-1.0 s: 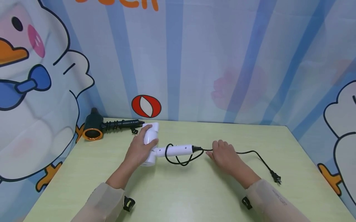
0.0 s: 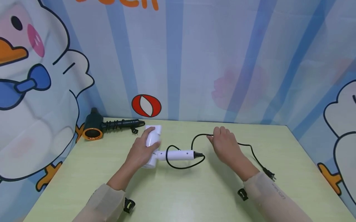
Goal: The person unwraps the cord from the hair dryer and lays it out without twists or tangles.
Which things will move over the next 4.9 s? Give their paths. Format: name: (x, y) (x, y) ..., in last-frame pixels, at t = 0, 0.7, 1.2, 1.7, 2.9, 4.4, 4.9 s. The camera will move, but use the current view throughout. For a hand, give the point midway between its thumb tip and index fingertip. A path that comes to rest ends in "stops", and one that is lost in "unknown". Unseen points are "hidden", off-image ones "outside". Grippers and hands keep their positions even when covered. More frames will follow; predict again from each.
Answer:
white hair dryer with black cord: (161, 155) (159, 156) (157, 153) (156, 153) stops
left hand: (158, 133) (156, 134) (154, 132) (152, 132) (149, 132) stops
right hand: (210, 137) (210, 135) (211, 142) (210, 143) (224, 157) (241, 182) (246, 181)

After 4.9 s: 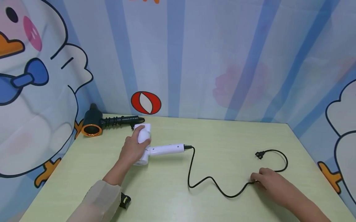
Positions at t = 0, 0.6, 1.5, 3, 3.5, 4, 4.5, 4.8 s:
white hair dryer with black cord: (154, 150) (152, 151) (154, 156) (150, 149) (153, 147) (155, 143) stops
left hand: (148, 131) (147, 131) (152, 134) (149, 130) (153, 128) (156, 125) stops
right hand: (246, 179) (247, 176) (265, 169) (293, 149) (289, 145) (276, 139) (268, 132) (269, 130)

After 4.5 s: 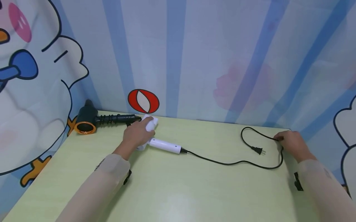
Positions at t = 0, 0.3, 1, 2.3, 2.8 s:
left hand: (154, 124) (154, 124) (155, 123) (152, 121) (126, 111)

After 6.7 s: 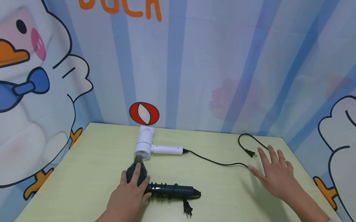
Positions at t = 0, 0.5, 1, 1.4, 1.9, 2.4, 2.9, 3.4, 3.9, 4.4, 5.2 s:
dark green hair dryer with orange ring: (154, 189) (181, 190) (181, 191) (180, 191) (180, 191) (181, 191) (180, 191) (180, 191) (177, 188) (176, 189) (175, 195)
left hand: (153, 180) (177, 181) (177, 179) (175, 170) (174, 167) (174, 166) (174, 166) (174, 166) (171, 164) (170, 165) (170, 169)

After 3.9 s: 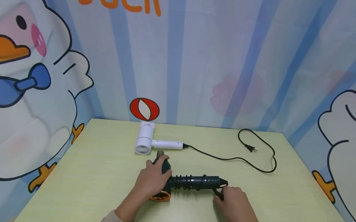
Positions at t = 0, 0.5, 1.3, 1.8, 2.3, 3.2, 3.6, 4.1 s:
dark green hair dryer with orange ring: (177, 182) (176, 183) (176, 188) (177, 188) (175, 185) (171, 179) stops
right hand: (215, 194) (221, 189) (219, 175) (217, 173) (217, 168) (211, 170) (212, 176) (214, 187)

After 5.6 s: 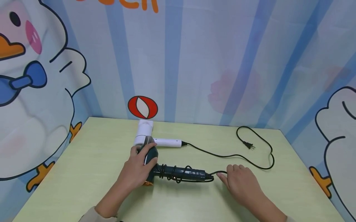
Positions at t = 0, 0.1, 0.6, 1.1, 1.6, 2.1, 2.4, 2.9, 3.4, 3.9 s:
right hand: (221, 172) (222, 170) (221, 161) (221, 153) (223, 151) (222, 157) (220, 162) (217, 169) (215, 175) (217, 177)

